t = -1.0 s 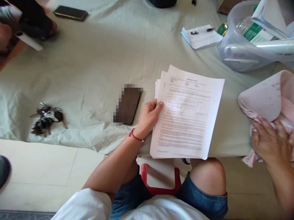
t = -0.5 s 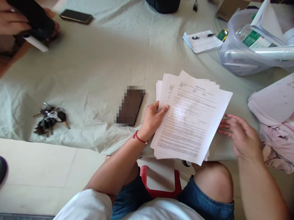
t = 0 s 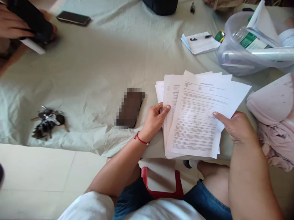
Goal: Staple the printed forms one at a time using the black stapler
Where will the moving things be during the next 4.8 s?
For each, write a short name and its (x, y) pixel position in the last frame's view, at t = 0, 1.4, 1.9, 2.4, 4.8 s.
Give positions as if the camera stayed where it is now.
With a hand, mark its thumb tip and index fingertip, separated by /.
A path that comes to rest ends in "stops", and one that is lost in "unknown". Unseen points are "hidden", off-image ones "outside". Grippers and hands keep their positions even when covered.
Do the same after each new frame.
stack of printed forms: (198, 115) (187, 119) (187, 115) (186, 116) (196, 116)
left hand: (173, 104)/(172, 109) (170, 105)/(170, 105) (170, 104)/(164, 102) (168, 105)/(168, 96) (169, 103)/(159, 87)

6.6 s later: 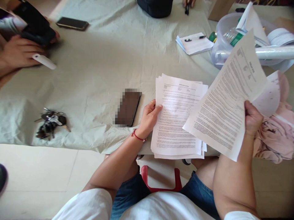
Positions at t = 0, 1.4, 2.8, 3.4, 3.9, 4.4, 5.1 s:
stack of printed forms: (180, 117) (184, 118) (200, 95) (200, 97) (205, 93) (208, 103) (193, 129)
left hand: (164, 104)/(164, 105) (165, 102)/(166, 104) (169, 135)/(166, 115) (167, 136)/(168, 117) (169, 128)/(171, 120) (175, 135)/(177, 117) (169, 115)/(174, 114)
right hand: (245, 100)/(249, 97) (205, 103)/(205, 107) (203, 127)/(207, 106) (198, 130)/(202, 101) (198, 123)/(201, 103) (204, 126)/(204, 104) (215, 124)/(208, 121)

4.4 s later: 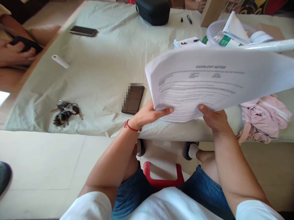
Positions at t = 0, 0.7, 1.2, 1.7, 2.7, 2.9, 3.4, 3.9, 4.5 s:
stack of printed forms: (200, 84) (190, 112) (187, 116) (188, 128) (187, 131) (185, 133) (185, 134) (178, 129) (180, 123)
left hand: (175, 108)/(176, 99) (170, 100)/(173, 101) (167, 99)/(171, 99) (179, 104)/(179, 113) (180, 105)/(175, 114) (179, 106)/(174, 114) (177, 109)/(175, 115) (167, 103)/(165, 110) (160, 99)/(160, 107)
right hand: (198, 104)/(198, 89) (208, 106)/(203, 107) (203, 106)/(200, 109) (210, 97)/(207, 89) (190, 97)/(191, 104) (190, 98)/(186, 101) (186, 101)/(181, 97) (195, 102)/(193, 105) (196, 103)/(193, 103)

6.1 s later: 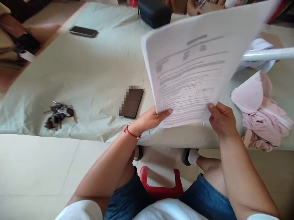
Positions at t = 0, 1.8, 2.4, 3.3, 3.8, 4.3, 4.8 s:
stack of printed forms: (194, 73) (188, 132) (188, 130) (190, 141) (191, 139) stops
left hand: (176, 111)/(173, 110) (175, 106)/(176, 113) (177, 105)/(176, 115) (170, 114)/(172, 119) (171, 112)/(173, 116) stops
right hand: (207, 105)/(203, 102) (200, 105)/(194, 96) (185, 108)/(177, 103) (186, 107)/(190, 115) (185, 107)/(190, 114) (185, 105)/(188, 111) (189, 108)/(182, 97)

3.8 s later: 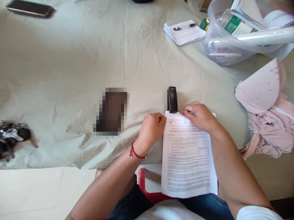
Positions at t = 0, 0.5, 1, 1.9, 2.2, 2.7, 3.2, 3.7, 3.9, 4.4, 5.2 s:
stack of printed forms: (189, 154) (191, 151) (190, 153) (189, 154) (190, 153) (182, 160) (183, 148) (186, 146) (190, 131) (180, 102) (190, 106)
left hand: (164, 120)/(166, 126) (163, 118)/(165, 126) (163, 119)/(165, 126) (163, 118)/(164, 125) (163, 117)/(164, 125) (165, 124)/(166, 131) (170, 121)/(167, 125) (165, 111)/(161, 116) (162, 103)/(160, 110) (162, 102)/(160, 107) (157, 100)/(151, 108)
right hand: (181, 111)/(187, 119) (180, 109)/(185, 116) (186, 115)/(176, 101) (182, 122)/(170, 107) (181, 123)/(169, 108) (203, 124)/(203, 112) (215, 146)/(209, 139) (209, 141)/(205, 134) (212, 128)/(208, 122) (200, 102)/(200, 101) (208, 104)/(208, 98)

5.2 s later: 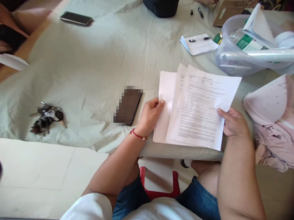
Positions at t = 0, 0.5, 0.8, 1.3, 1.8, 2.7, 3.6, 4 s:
stack of printed forms: (198, 109) (204, 109) (201, 109) (201, 109) (195, 109) (196, 108) (205, 104) (204, 106)
left hand: (170, 101)/(163, 107) (167, 99)/(163, 98) (169, 106)/(160, 97) (163, 107)/(168, 108) (174, 105)/(162, 110) (169, 105)/(162, 105) (169, 107)/(167, 101) (171, 102)/(173, 110)
right hand: (215, 110)/(215, 105) (221, 108)/(222, 103) (217, 109)/(218, 103) (218, 109)/(219, 104) (212, 109)/(216, 104) (238, 108)/(248, 100) (221, 107)/(225, 100) (216, 108)/(221, 103)

